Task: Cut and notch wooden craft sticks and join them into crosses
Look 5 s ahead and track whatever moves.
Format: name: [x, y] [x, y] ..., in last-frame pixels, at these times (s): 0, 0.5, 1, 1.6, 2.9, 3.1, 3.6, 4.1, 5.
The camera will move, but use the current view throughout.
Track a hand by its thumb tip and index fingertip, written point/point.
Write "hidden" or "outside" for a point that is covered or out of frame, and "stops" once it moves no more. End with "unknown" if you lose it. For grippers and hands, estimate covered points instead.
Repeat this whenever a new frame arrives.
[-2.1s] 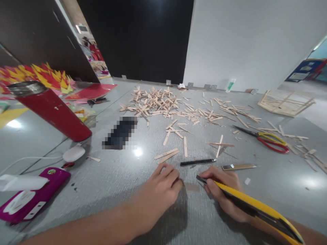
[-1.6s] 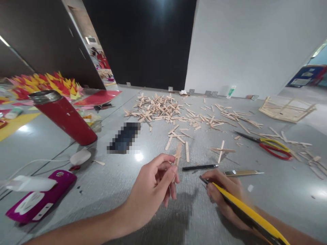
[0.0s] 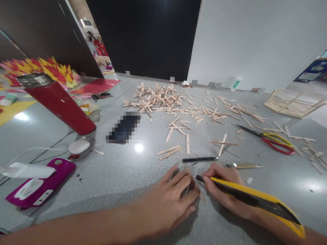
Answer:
yellow utility knife: [248, 196] [245, 195] [245, 203] [251, 202] [247, 193] [247, 193] [247, 195] [246, 204] [247, 202]
wooden craft stick: [196, 185] [199, 187] [199, 188] [199, 188] [200, 181] [200, 181] [200, 182] [199, 183] [201, 180]
left hand: [195, 208]/[201, 192] [193, 206]/[202, 190] [192, 203]/[202, 187] [190, 201]/[200, 185] [196, 214]/[203, 189] [195, 213]/[203, 189] [195, 211]/[205, 189] [194, 206]/[206, 188] [188, 193]/[199, 183]
right hand: [204, 176]/[210, 187] [202, 178]/[208, 188] [201, 180]/[207, 191] [205, 179]/[212, 193] [206, 171]/[212, 185] [205, 171]/[211, 186] [203, 172]/[209, 186] [203, 176]/[210, 189] [206, 175]/[203, 179]

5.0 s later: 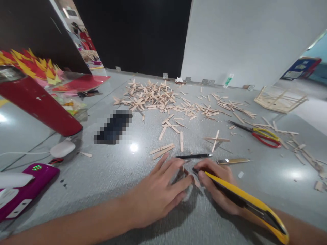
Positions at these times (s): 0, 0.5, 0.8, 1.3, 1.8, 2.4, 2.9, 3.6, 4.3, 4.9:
yellow utility knife: [239, 196] [235, 198] [234, 198] [225, 150] stops
wooden craft stick: [194, 177] [185, 176] [185, 176] [180, 179] [189, 147] [202, 145] [193, 147] [190, 164] [185, 171] [185, 171]
slim gold metal knife: [234, 161] [234, 161] [234, 161] [234, 161] [234, 161] [234, 161] [238, 166] [206, 170] [200, 178] [200, 178]
left hand: [182, 191]/[192, 180] [172, 172]/[173, 160] [154, 162]/[176, 150] [174, 173]/[174, 180] [186, 151]/[185, 150] [199, 148]/[196, 151] [192, 152]/[187, 155] [187, 169]/[185, 174] [183, 172]/[179, 179] [181, 173]/[178, 176]
right hand: [200, 172]/[196, 176] [197, 173]/[193, 172] [196, 173]/[191, 172] [216, 164]/[194, 153] [252, 136]/[255, 133] [247, 140]/[247, 138] [232, 157]/[231, 160] [223, 180]/[206, 168] [224, 189]/[203, 174] [224, 193]/[205, 177]

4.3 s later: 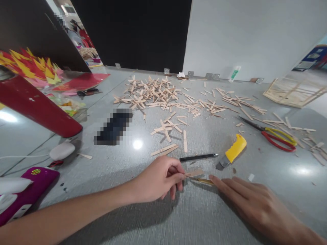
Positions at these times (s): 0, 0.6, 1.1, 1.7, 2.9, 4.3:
wooden craft stick: [190, 175] [190, 175] [193, 176] [189, 173] [189, 170] [188, 168]
slim gold metal knife: [206, 182] [207, 184] [207, 183] hidden [196, 171] hidden
right hand: [234, 195]/[210, 178] [234, 201]/[212, 181] [225, 191]/[210, 182] [215, 173]/[209, 177] [210, 163]/[205, 168] [203, 171]/[200, 176]

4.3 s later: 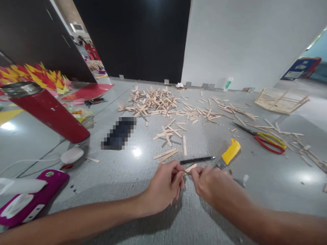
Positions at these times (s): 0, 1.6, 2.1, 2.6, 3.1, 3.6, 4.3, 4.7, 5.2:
wooden craft stick: [188, 169] [196, 150] [196, 156] [201, 156] [204, 156] [200, 153] [187, 141] [187, 143] [181, 144]
slim gold metal knife: hidden hidden [210, 165] [211, 170] [212, 169] [221, 165] [211, 159] [209, 153] [209, 161]
left hand: [185, 171]/[183, 180] [186, 165]/[190, 175] [182, 167]/[190, 175] [183, 171]/[190, 179] [188, 168]/[194, 177] [190, 162]/[194, 174] [179, 152]/[183, 162] [180, 149]/[178, 167] [191, 156]/[189, 167]

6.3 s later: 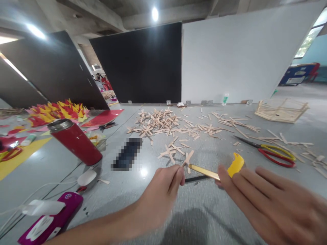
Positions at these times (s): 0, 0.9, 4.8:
wooden craft stick: [187, 161] [193, 169] [193, 191]
slim gold metal knife: [206, 172] hidden [206, 194]
left hand: [183, 168]/[180, 188] [184, 181]/[186, 193] [187, 191]/[191, 198]

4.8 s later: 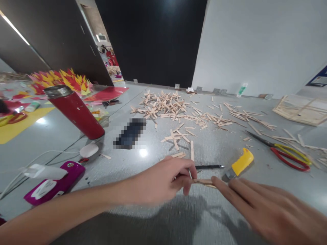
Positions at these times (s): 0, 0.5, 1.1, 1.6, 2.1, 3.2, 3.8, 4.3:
yellow utility knife: [240, 165] [240, 165] [240, 165] [240, 165] [240, 165] [265, 177] [264, 192] [247, 189]
wooden craft stick: [199, 181] [194, 183] [191, 164] [180, 183] [191, 175] [195, 188] [202, 188] [203, 188]
slim gold metal knife: [211, 185] [213, 175] [215, 163] [219, 160] hidden hidden [288, 172] [288, 172]
left hand: [192, 180]/[196, 188] [187, 186]/[190, 186] [192, 152]/[194, 158] [171, 195]/[173, 185] [186, 173]/[185, 179] [184, 174]/[189, 182] [195, 211]/[203, 190] [199, 212]/[206, 190]
right hand: [252, 208]/[212, 186] [224, 189]/[204, 184] [225, 167]/[207, 155] [223, 171]/[208, 153] [269, 162]/[256, 150] [266, 181]/[266, 175] [226, 183]/[222, 188] [211, 177]/[206, 183]

